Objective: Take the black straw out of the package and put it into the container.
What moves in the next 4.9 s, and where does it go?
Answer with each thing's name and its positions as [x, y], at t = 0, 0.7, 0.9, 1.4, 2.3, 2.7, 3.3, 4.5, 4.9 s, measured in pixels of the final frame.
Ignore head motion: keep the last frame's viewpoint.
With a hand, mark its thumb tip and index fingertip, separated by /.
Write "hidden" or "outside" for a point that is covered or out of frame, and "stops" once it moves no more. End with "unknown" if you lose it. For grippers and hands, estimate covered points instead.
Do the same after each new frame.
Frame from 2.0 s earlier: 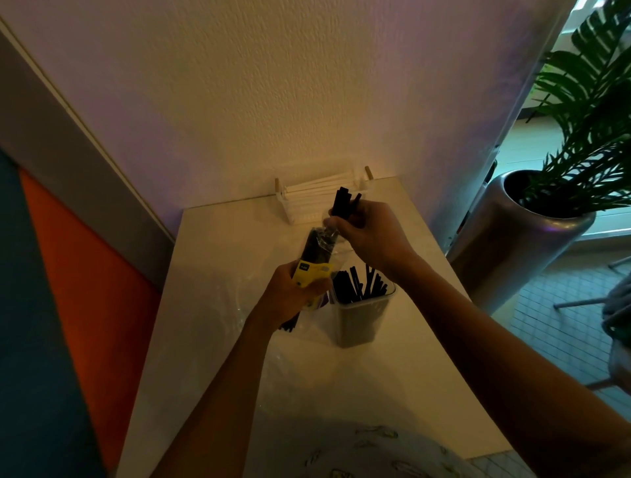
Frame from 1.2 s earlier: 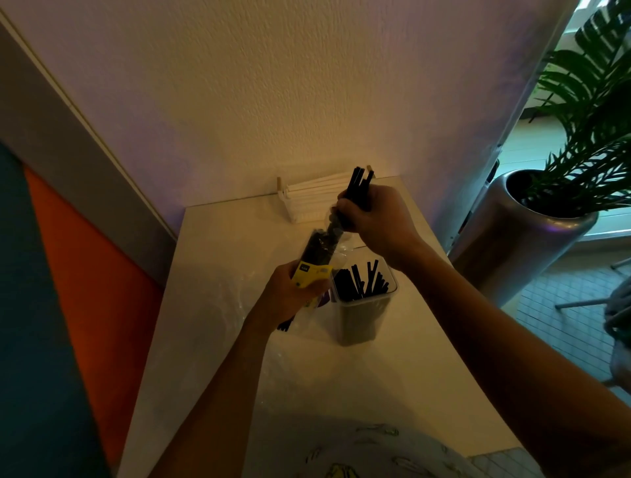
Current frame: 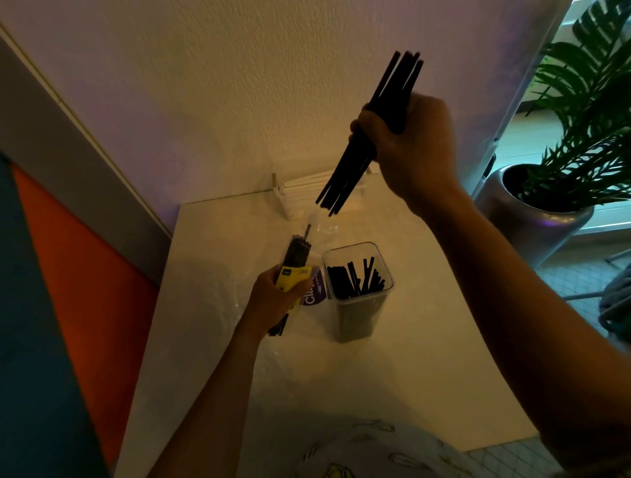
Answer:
clear straw package with yellow label: [293, 277] [290, 279] [292, 278] [298, 274] [308, 273] [307, 269] [307, 274] stops
bunch of black straws: [371, 135] [367, 246] [361, 262] hidden hidden hidden hidden hidden hidden
bunch of black straws: hidden hidden hidden hidden hidden hidden [315, 256] [327, 243] [329, 240]
left hand: [308, 282]/[302, 268] [303, 281]/[296, 270] [305, 281]/[299, 269] [315, 279]/[306, 264] [322, 283]/[315, 269] [323, 278]/[316, 264] [322, 283]/[315, 270] [322, 289]/[318, 276] [324, 287]/[321, 275]
right hand: [364, 113]/[361, 114] [359, 230]/[360, 224] [355, 249]/[357, 240] [345, 214]/[340, 209] [318, 250]/[323, 245] [317, 240]/[323, 245] [322, 239]/[321, 230] [334, 224]/[332, 215] [331, 228]/[328, 219]

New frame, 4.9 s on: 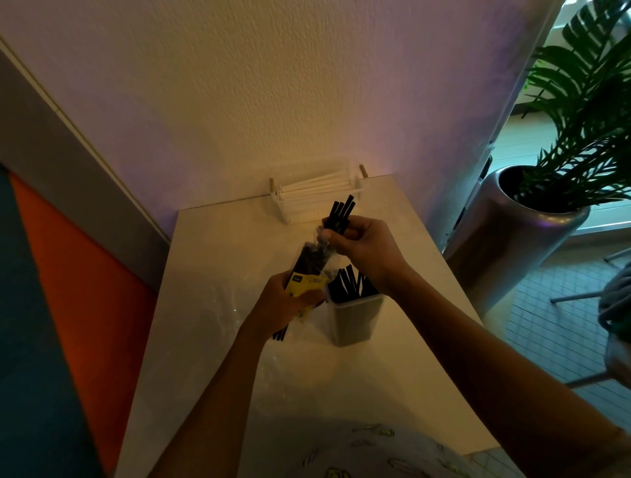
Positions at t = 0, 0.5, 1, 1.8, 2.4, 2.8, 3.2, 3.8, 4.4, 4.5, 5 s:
clear straw package with yellow label: [306, 283] [304, 285] [299, 290] [284, 287] [290, 285] [296, 281] stops
bunch of black straws: [324, 244] [324, 242] [336, 220] [365, 207] [359, 269] hidden hidden hidden hidden hidden hidden
left hand: [320, 291]/[317, 279] [318, 293]/[314, 279] [314, 299]/[309, 287] [299, 290]/[291, 281] [306, 287]/[298, 279] [311, 286]/[306, 275] [315, 286]/[308, 276] [317, 291]/[312, 280] [314, 291]/[309, 280] [316, 288]/[307, 279] [308, 277]/[309, 278]
right hand: [326, 232]/[324, 223] [326, 229]/[324, 224] [337, 200]/[341, 194] [359, 187]/[365, 177] [353, 262]/[354, 250] [348, 216]/[343, 203] [310, 255]/[310, 244] [305, 253]/[302, 245] [306, 251]/[302, 246] [308, 247]/[305, 244] [313, 246]/[315, 236]

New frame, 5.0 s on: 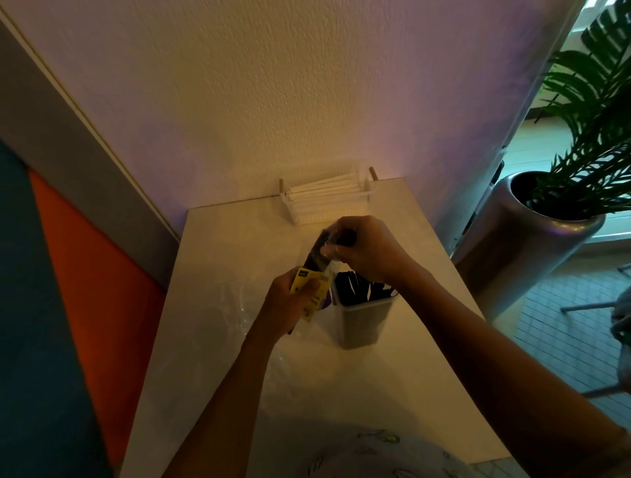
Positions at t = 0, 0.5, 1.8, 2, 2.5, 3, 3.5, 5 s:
clear straw package with yellow label: [310, 283] [312, 283] [317, 285] [317, 285] [314, 283] [313, 287] [307, 287] [294, 284]
bunch of black straws: [319, 260] [323, 257] [329, 256] [329, 256] [334, 244] [337, 236] [344, 215] hidden
bunch of black straws: hidden hidden hidden hidden hidden hidden [301, 277] [285, 281]
left hand: [317, 278]/[318, 279] [320, 277]/[321, 276] [323, 281]/[326, 282] [324, 281]/[327, 281] [321, 278]/[325, 279] [321, 284]/[322, 283] [317, 283]/[317, 280] [304, 280]/[300, 278]
right hand: [324, 248]/[326, 238] [333, 239]/[331, 225] [337, 233]/[333, 234] [339, 232]/[335, 234] [341, 212]/[339, 209] [341, 205]/[339, 205] [345, 180]/[343, 180] [347, 256]/[353, 239]

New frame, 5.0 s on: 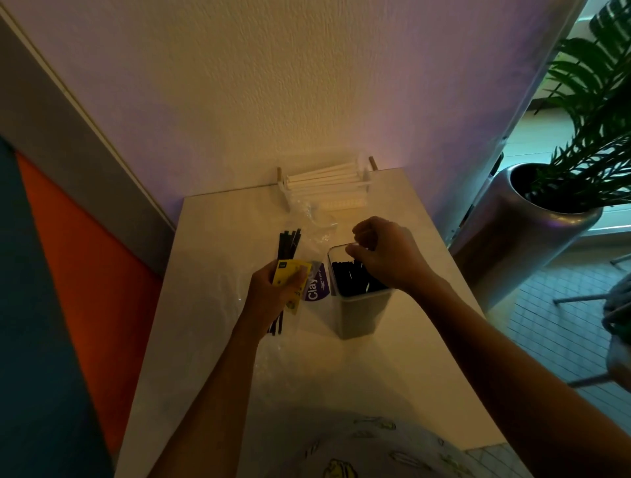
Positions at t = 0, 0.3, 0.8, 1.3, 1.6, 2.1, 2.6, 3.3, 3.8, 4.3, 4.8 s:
clear straw package with yellow label: [293, 274] [305, 273] [313, 274] [312, 277] [307, 276] [310, 270] [309, 272] [285, 293] [285, 310] [316, 333] [316, 333]
bunch of black straws: [284, 271] [297, 268] [305, 268] [312, 259] [320, 244] [327, 229] [338, 210] [369, 179] [370, 222] [366, 253] [363, 261]
left hand: [303, 270]/[299, 268] [310, 271]/[312, 268] [321, 273]/[323, 269] [318, 272]/[320, 271] [313, 271]/[317, 270] [318, 265]/[322, 263] [316, 266]/[318, 264] [291, 285]/[284, 293] [294, 306]/[275, 303] [327, 315]/[295, 260] [364, 314]/[330, 247]
right hand: [347, 246]/[354, 229] [342, 212]/[335, 209] [322, 243]/[317, 235] [316, 236]/[316, 236] [330, 213]/[330, 210] [324, 219]/[324, 221] [330, 204]/[329, 205] [362, 164]/[363, 160] [364, 206]/[367, 197] [359, 244]/[363, 236] [360, 250]/[362, 233]

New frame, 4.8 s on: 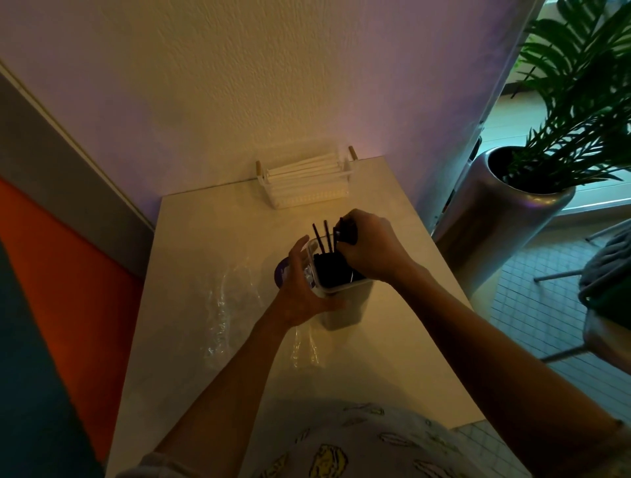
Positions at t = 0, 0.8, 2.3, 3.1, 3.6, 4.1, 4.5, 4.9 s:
tall clear container: [342, 288] [339, 259] [340, 255] [337, 237] [356, 214] [305, 200] [239, 197] [224, 183]
left hand: [347, 304]/[311, 240] [350, 269]/[317, 218] [345, 253]/[317, 202] [334, 217]/[310, 192] [362, 201]/[344, 172] [303, 192]/[288, 163] [230, 187]/[222, 164] [212, 180]/[206, 155]
right hand: [340, 241]/[341, 223] [341, 229]/[334, 230] [337, 188]/[331, 187] [339, 216]/[340, 196] [356, 207]/[372, 176] [306, 197]/[318, 168] [237, 191]/[243, 166] [223, 180]/[228, 156]

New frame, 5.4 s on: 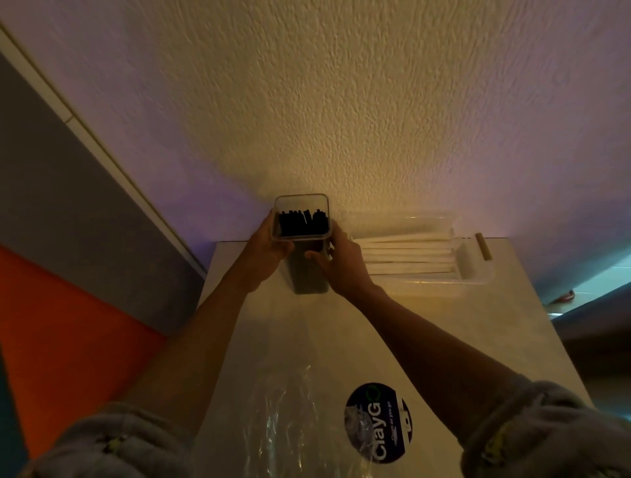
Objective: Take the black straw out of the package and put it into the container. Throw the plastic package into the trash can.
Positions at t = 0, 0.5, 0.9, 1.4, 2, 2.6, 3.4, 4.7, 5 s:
clear straw package with yellow label: [357, 453] [357, 453] [357, 453] [357, 453] [380, 427] [363, 458] outside outside outside
plain clear plastic wrapper: [284, 434] [284, 434] [284, 434] [284, 434] [283, 474] outside outside outside outside
left hand: [289, 248]/[290, 216] [291, 237]/[291, 205] [287, 266]/[254, 243] [277, 404]/[253, 387] outside outside outside outside outside
right hand: [308, 251]/[320, 219] [311, 242]/[323, 213] [329, 281]/[342, 260] [342, 437]/[379, 405] outside outside outside outside outside

